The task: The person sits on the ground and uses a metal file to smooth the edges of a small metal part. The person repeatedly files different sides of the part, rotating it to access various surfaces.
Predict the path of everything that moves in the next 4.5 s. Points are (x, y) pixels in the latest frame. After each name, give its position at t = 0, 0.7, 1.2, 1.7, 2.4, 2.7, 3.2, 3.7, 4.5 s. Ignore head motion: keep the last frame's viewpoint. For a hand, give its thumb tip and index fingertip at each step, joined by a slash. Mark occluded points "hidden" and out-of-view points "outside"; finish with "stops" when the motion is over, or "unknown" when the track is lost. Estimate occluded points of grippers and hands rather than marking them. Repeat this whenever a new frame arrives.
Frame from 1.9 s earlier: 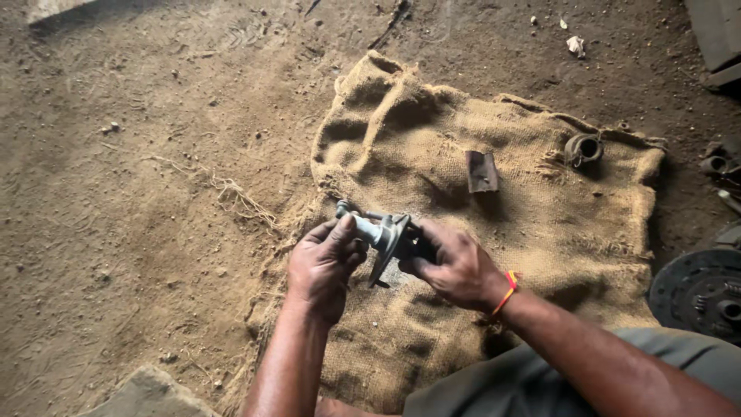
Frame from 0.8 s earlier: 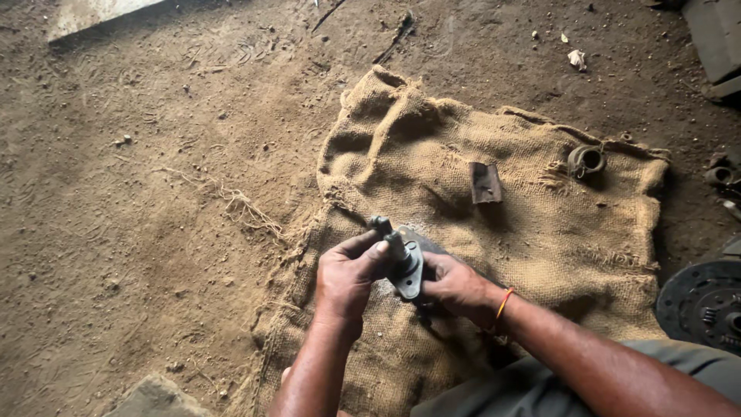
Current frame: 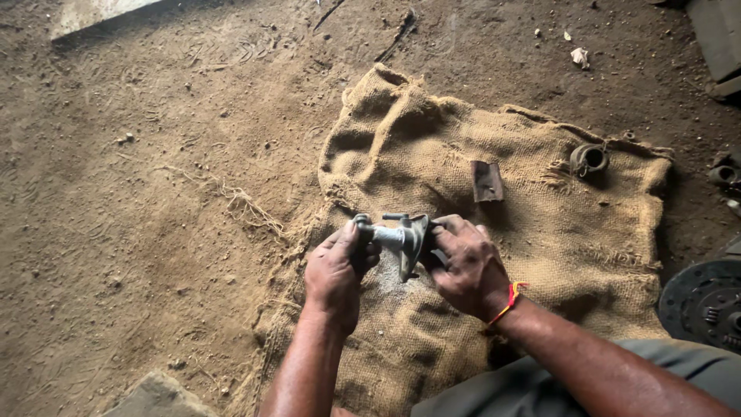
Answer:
small flanged metal part with shaft: (403, 240) (380, 258) (394, 280) (384, 253) (379, 267) stops
flat metal file blade: (440, 253) (466, 275) (436, 211) (395, 227) (376, 242) (376, 237) (376, 247) (376, 244) (376, 235)
left hand: (351, 223)/(367, 227) (370, 236)/(375, 240) (396, 277)/(385, 264) (390, 259)/(374, 245) (393, 266)/(381, 261) (394, 266)/(380, 257) (394, 267)/(381, 259) (394, 266)/(372, 261) (393, 266)/(378, 262)
right hand: (428, 259)/(424, 235) (474, 280)/(489, 263) (455, 238)/(461, 241) (424, 247)/(422, 241) (403, 260)/(407, 249) stops

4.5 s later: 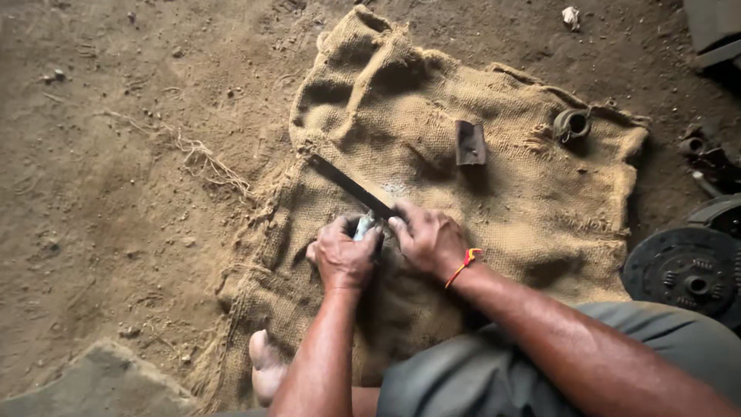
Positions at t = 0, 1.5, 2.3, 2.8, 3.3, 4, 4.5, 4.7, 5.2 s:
left hand: (379, 228)/(362, 224) (381, 229)/(358, 226) (377, 232)/(358, 227) (374, 235)/(360, 224) (375, 228)/(358, 219) (364, 228)/(359, 222) stops

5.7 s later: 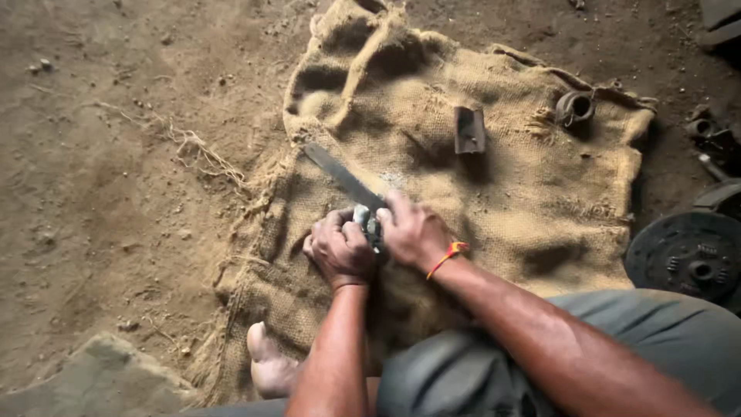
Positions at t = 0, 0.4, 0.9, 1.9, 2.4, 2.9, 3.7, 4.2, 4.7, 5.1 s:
flat metal file blade: (357, 189) (346, 194) (349, 185) (351, 187) (353, 207) (350, 190) (349, 192) (395, 169) (362, 188) (358, 216)
right hand: (384, 217)/(386, 205) (379, 225)/(378, 212) (376, 204)/(383, 199) (380, 206)/(389, 198) (385, 215)/(384, 201) (378, 204)/(383, 192) (382, 215)/(383, 204) (412, 189)/(407, 183) (392, 209)/(396, 205) (387, 221)/(387, 196)

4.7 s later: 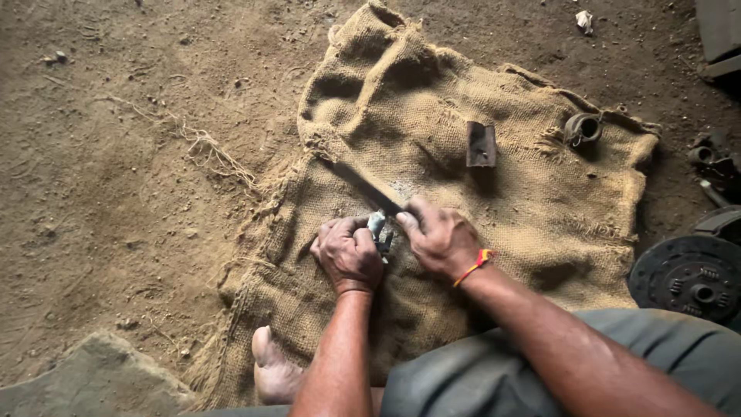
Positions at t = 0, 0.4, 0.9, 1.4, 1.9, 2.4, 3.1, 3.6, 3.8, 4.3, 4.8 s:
small flanged metal part with shaft: (379, 229) (383, 234) (381, 229) (378, 228) (379, 223) (383, 227) (379, 220) (389, 218) (387, 230) (392, 219) (384, 222)
flat metal file blade: (375, 195) (370, 222) (366, 199) (364, 199) (396, 180) (410, 195) (400, 208) (400, 233) (392, 220) (400, 228) (382, 215)
left hand: (360, 230)/(371, 222) (362, 230)/(365, 225) (363, 228)/(369, 225) (358, 230)/(364, 224) (359, 225)/(366, 220) (381, 236)/(373, 227) stops
right hand: (405, 217)/(408, 213) (399, 228)/(400, 203) (399, 213)/(380, 194) (394, 225)/(382, 205) (419, 211)/(419, 197) (426, 214)/(427, 203) (428, 233)/(400, 196) (418, 251)/(412, 229) (407, 233)/(404, 215) (416, 243)/(409, 221) (405, 237)/(400, 220)

